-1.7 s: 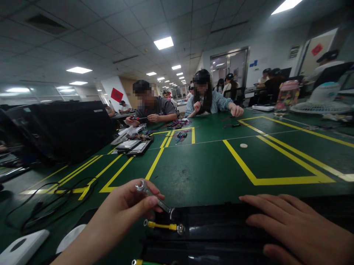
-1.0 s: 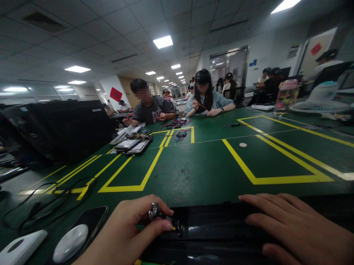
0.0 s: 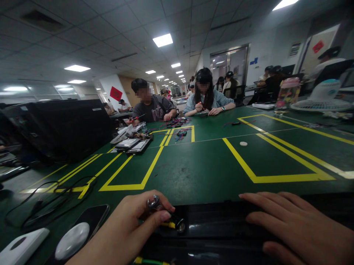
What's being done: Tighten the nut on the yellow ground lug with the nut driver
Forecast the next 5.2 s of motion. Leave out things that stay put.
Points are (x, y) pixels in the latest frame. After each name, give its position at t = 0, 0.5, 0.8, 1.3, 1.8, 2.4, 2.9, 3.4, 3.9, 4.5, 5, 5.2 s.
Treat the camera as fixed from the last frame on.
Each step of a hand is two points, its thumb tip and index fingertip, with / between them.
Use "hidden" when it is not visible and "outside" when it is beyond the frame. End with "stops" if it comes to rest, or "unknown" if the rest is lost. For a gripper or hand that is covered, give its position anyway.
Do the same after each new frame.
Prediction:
silver combination wrench: (165, 212) (166, 209) (158, 199) (164, 214) (166, 216) (166, 215) (166, 213) (163, 209) (165, 211) (164, 210) (164, 214) (165, 213)
left hand: (165, 210)/(170, 217) (169, 207)/(170, 214) (161, 194)/(159, 199) (163, 211)/(167, 215) (168, 215)/(171, 218) (168, 214)/(171, 218) (166, 214)/(170, 216) (163, 207)/(164, 212) (161, 210)/(171, 215) (162, 208)/(170, 214) (164, 213)/(171, 219) (163, 212)/(170, 220)
right hand: (260, 240)/(242, 217) (260, 239)/(240, 220) (263, 238)/(240, 223) (263, 236)/(241, 222) (264, 237)/(240, 223) (248, 241)/(233, 204) (260, 240)/(241, 221) (263, 240)/(242, 225) stops

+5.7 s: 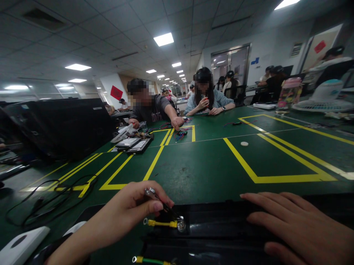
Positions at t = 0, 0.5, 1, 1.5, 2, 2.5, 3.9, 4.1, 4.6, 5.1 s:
silver combination wrench: (164, 205) (165, 210) (166, 214) (165, 212) (167, 209) (158, 199) (166, 211) (165, 206) (165, 212) (165, 212)
left hand: (163, 198)/(165, 205) (164, 206)/(167, 211) (165, 211)/(169, 215) (164, 209)/(170, 215) (168, 206)/(171, 211) (158, 193)/(160, 200) (164, 207)/(169, 216) (164, 199)/(167, 205) (163, 206)/(169, 213) (166, 208)/(172, 217)
right hand: (265, 239)/(244, 225) (264, 238)/(243, 226) (253, 239)/(238, 205) (264, 239)/(242, 224) (266, 237)/(242, 222) (263, 236)/(243, 222) (263, 237)/(241, 223) (263, 237)/(242, 223) (265, 238)/(241, 224) (266, 240)/(242, 224)

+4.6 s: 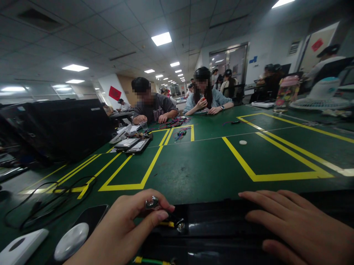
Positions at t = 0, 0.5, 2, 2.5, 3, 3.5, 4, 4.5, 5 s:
silver combination wrench: (164, 211) (164, 211) (160, 200) (165, 215) (165, 215) (165, 211) (166, 207) (157, 197) (164, 214)
left hand: (162, 206)/(168, 213) (165, 207)/(171, 216) (159, 194)/(162, 200) (165, 210)/(170, 218) (164, 212)/(170, 217) (165, 206)/(170, 216) (165, 202)/(171, 211) (156, 194)/(159, 199) (163, 212)/(170, 215)
right hand: (264, 236)/(241, 222) (265, 237)/(241, 222) (250, 238)/(233, 203) (264, 234)/(243, 220) stops

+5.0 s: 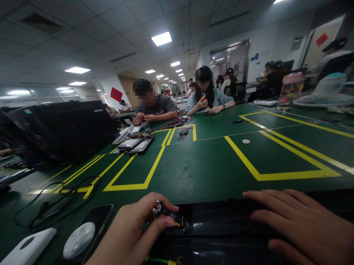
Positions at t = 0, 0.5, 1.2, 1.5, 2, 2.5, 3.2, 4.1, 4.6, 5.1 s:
silver combination wrench: (169, 214) (169, 215) (170, 210) (171, 208) (163, 199) (169, 213) (171, 217) (171, 216) (172, 212) (168, 210)
left hand: (168, 212)/(174, 215) (167, 214)/(175, 216) (168, 205)/(176, 214) (170, 201)/(177, 210) (163, 193)/(166, 199) (170, 210)/(175, 215) (170, 215)/(177, 217) (169, 213)/(178, 217) (171, 207)/(178, 214) (169, 204)/(170, 212)
right hand: (269, 236)/(247, 222) (268, 235)/(246, 219) (270, 237)/(248, 221) (268, 233)/(245, 218) (267, 234)/(244, 220) (267, 237)/(245, 222) (255, 243)/(236, 202) (267, 237)/(244, 217) (265, 237)/(244, 214) (268, 237)/(245, 218)

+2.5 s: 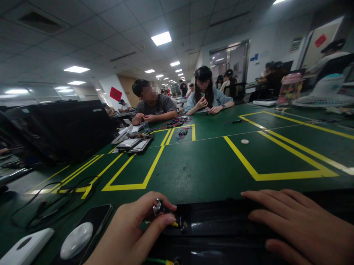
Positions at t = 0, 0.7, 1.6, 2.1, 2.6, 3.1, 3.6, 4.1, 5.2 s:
left hand: (168, 210)/(173, 215) (168, 215)/(175, 217) (167, 213)/(176, 217) (169, 207)/(176, 214) (167, 204)/(168, 211) (166, 213)/(173, 217) (166, 204)/(171, 214) (168, 200)/(170, 210) (168, 207)/(170, 216)
right hand: (265, 236)/(243, 222) (253, 242)/(234, 202) (264, 237)/(242, 217) (263, 237)/(242, 214) (266, 237)/(243, 218) (263, 239)/(243, 212) (269, 235)/(244, 219) (270, 235)/(243, 218) (263, 237)/(241, 216)

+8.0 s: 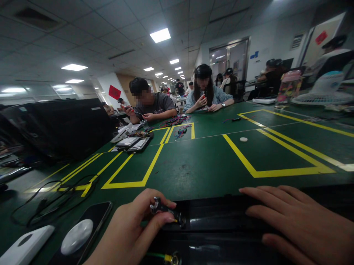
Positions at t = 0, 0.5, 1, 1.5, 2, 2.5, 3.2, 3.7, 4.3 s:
left hand: (167, 208)/(170, 211) (166, 206)/(170, 211) (167, 203)/(171, 210) (168, 205)/(172, 211) (174, 206)/(174, 208) (172, 209)/(172, 216) (171, 211)/(175, 213) (173, 210)/(177, 208) (170, 206)/(178, 215)
right hand: (265, 233)/(241, 217) (257, 236)/(238, 206) (264, 231)/(240, 216) stops

